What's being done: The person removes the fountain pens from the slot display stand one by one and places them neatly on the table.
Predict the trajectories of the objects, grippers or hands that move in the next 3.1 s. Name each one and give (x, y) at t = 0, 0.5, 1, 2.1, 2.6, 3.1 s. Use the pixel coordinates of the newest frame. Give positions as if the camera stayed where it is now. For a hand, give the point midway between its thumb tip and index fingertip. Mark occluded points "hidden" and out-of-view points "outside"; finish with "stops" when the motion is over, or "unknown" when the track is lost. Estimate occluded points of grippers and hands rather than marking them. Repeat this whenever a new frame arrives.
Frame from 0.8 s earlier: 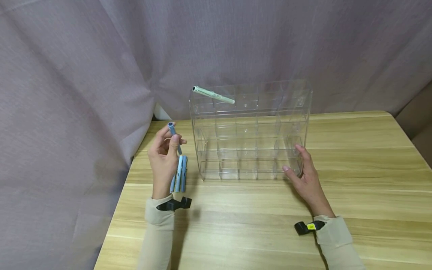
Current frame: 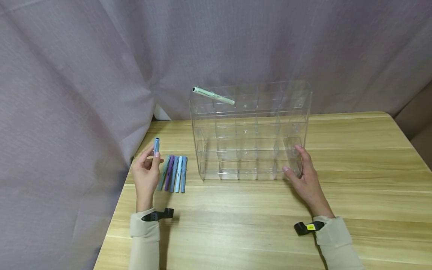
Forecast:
blue-gray fountain pen: (157, 150) (156, 156) (158, 161) (162, 165) hidden hidden
left hand: (166, 149) (165, 156) (167, 161) (170, 160) (178, 145) (190, 121)

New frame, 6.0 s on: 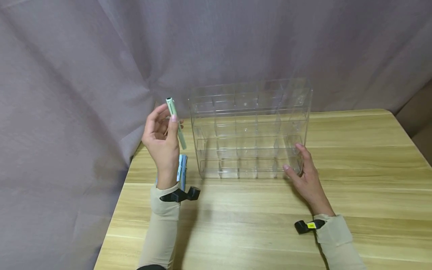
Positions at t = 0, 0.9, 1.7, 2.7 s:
mint green fountain pen: (177, 123) (154, 148) (153, 158) (158, 159)
left hand: (180, 110) (162, 144) (162, 155) (166, 155)

